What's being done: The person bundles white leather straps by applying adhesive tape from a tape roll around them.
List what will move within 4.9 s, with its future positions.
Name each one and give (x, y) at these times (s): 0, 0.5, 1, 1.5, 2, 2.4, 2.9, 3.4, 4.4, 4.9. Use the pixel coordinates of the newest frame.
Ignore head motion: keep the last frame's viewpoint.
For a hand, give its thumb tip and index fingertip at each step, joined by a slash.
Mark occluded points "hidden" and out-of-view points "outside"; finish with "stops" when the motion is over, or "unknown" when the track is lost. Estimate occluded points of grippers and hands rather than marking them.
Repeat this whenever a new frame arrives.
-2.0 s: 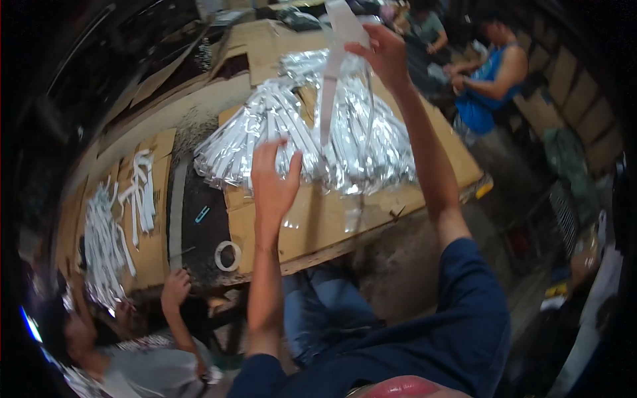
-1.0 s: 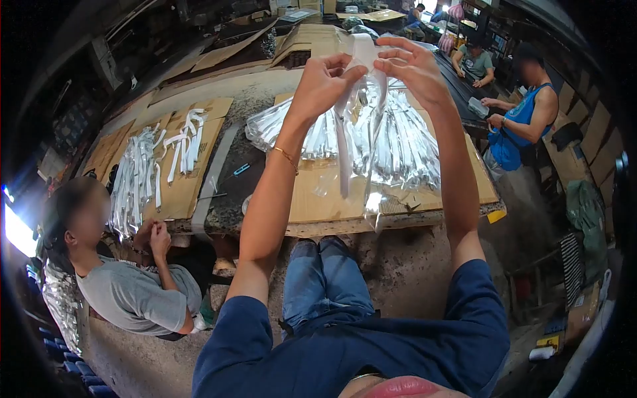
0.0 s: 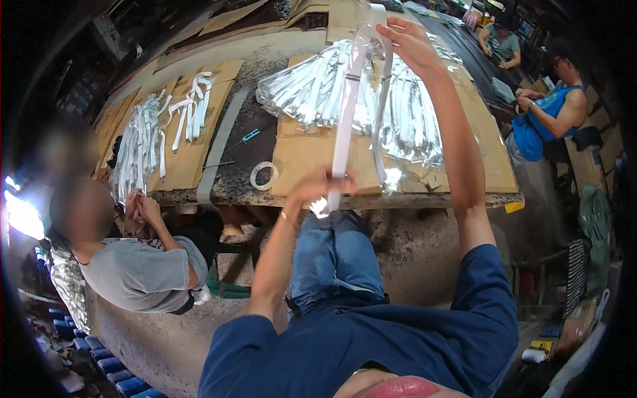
white Y-shaped strap in clear plastic sleeves: (362, 80) (334, 102) (305, 154) (305, 154) (305, 154) (305, 154) (305, 154) (305, 154) (305, 154) (333, 101)
roll of clear adhesive tape: (264, 176) (264, 176) (258, 171) (297, 251) hidden hidden hidden hidden (253, 159) (254, 159)
left hand: (349, 182)/(353, 172) (295, 210)/(293, 214) (268, 178)/(264, 179) (311, 253)/(302, 255) (325, 230)/(324, 228) (324, 226)/(323, 226) (325, 228)/(323, 228) (312, 221)/(310, 221) (281, 153)/(273, 155) (324, 89)/(313, 90)
right hand: (375, 27)/(374, 25) (325, 72)/(333, 66) (278, 167)/(278, 166) (326, 255)/(326, 254) (336, 230)/(337, 228) (336, 226)/(335, 229) (335, 229)/(335, 230) (338, 227)/(341, 218) (293, 139)/(297, 125) (334, 159)/(340, 148)

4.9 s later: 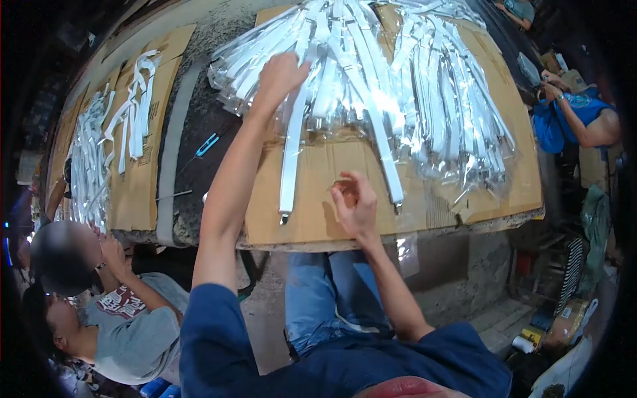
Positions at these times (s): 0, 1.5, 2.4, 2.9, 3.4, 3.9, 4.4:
white Y-shaped strap in clear plastic sleeves: (328, 85) outside outside outside outside outside outside
left hand: (313, 66)/(295, 66) outside outside outside outside outside/(362, 387) (357, 376)/(342, 372)

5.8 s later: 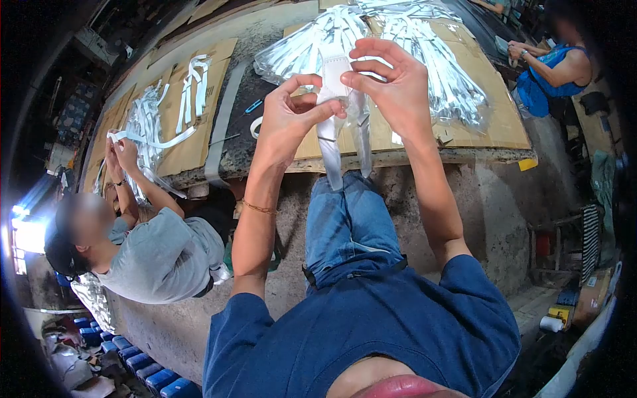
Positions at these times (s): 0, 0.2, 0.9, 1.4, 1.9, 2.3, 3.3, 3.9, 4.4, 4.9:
white Y-shaped strap in clear plastic sleeves: (341, 104) (340, 106) (338, 83) (341, 79) (343, 84) (342, 83) (338, 103) (339, 108) (335, 114) (338, 118)
left hand: (337, 105)/(326, 90) (337, 102)/(327, 92) (330, 83)/(315, 75) (340, 78)/(319, 73) (339, 74)/(333, 77) (335, 72)/(336, 65) (334, 76)/(339, 60) (338, 75)/(343, 69) (326, 86)/(341, 78) (330, 82)/(339, 77)
right hand: (344, 76)/(353, 46) (344, 79)/(353, 49) (347, 68)/(361, 32) (351, 61)/(360, 27) (349, 57)/(357, 24) (343, 57)/(353, 25) (355, 50)/(364, 27) (350, 85)/(352, 70) (344, 102)/(348, 80) (347, 88)/(349, 79)

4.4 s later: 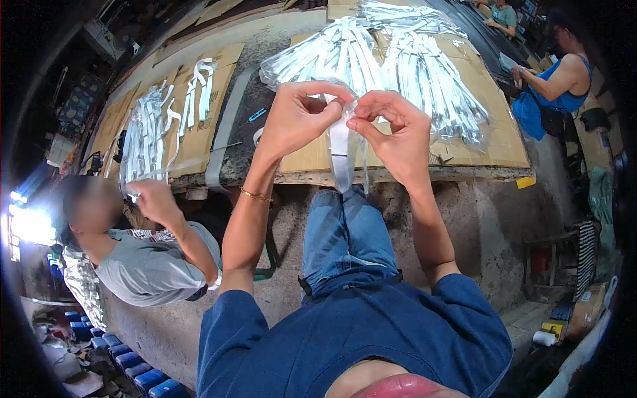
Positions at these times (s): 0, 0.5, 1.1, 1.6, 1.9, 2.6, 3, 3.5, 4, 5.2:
white Y-shaped strap in clear plastic sleeves: (342, 134) (346, 138) (341, 138) (351, 134) (357, 129) (359, 118) (367, 113) (349, 118) (333, 70) (343, 100)
left hand: (334, 105)/(350, 98) (339, 101)/(348, 96) (340, 105)/(348, 104) (354, 126)/(359, 92) (347, 125)/(357, 87) (343, 114)/(350, 75) (345, 109)/(336, 81) (358, 110)/(358, 103) (333, 18)/(322, 19) (283, 132)/(276, 133)
right hand: (352, 123)/(358, 101) (356, 109)/(358, 101) (361, 107)/(380, 85) (361, 114)/(359, 104) (361, 114)/(360, 104) (373, 101)/(374, 93) (371, 108)/(371, 98) (356, 99)/(356, 87) (352, 34)/(350, 27) (353, 95)/(365, 86)

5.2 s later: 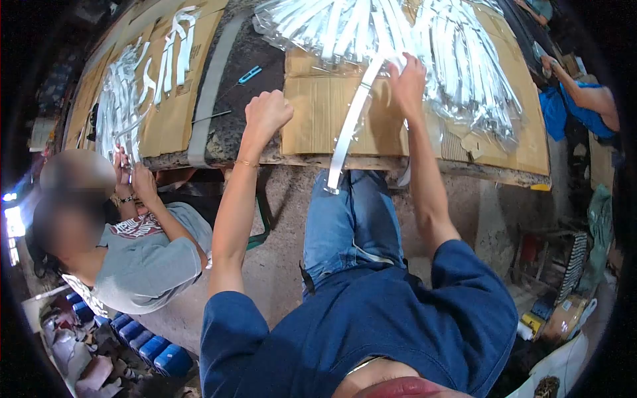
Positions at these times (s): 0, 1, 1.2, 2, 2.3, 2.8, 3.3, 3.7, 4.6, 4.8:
white Y-shaped strap in clear plastic sleeves: (376, 75) (386, 131) stops
roll of clear adhesive tape: hidden (257, 141) (274, 155) (324, 223) (329, 227) (326, 218) hidden hidden hidden hidden
left hand: (286, 105)/(277, 104) (264, 150)/(259, 150) (282, 169)/(278, 167) (328, 237)/(326, 231) (333, 241)/(331, 238) (340, 224)/(330, 220) (351, 195)/(338, 194) (349, 196)/(339, 196) (352, 196)/(342, 195) (352, 193)/(348, 188)
right hand: (383, 64)/(399, 54) (315, 28)/(322, 21) (292, 130)/(282, 128) (348, 213)/(340, 210) (351, 217)/(348, 219) (360, 214)/(361, 215) (360, 191)/(365, 194) stops

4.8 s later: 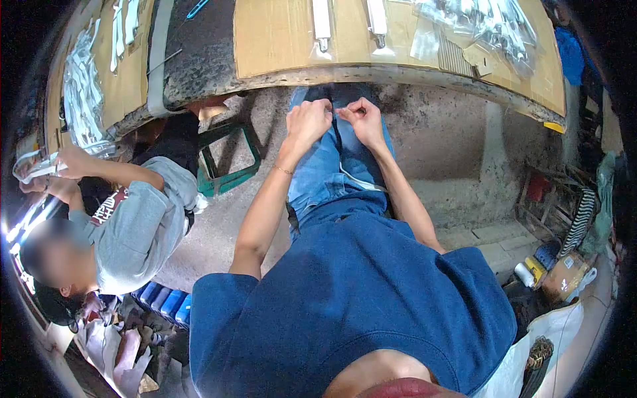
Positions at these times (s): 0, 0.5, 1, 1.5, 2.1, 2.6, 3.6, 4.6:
white Y-shaped strap in clear plastic sleeves: (348, 18) (348, 18) (348, 18) (348, 18) (348, 18) (348, 18) outside hidden
roll of clear adhesive tape: hidden hidden hidden (259, 85) (199, 31) (201, 30) (213, 18) hidden
left hand: (330, 112)/(326, 107) (308, 111)/(305, 107) (296, 111)/(297, 107) (260, 81)/(249, 79) (246, 17)/(229, 17) (245, 20)/(232, 21) outside unknown
right hand: (341, 109)/(348, 111) (350, 107)/(356, 104) (303, 110)/(311, 89) (291, 58)/(302, 34) (276, 9)/outside (277, 9)/outside (473, 42)/(477, 44) unknown

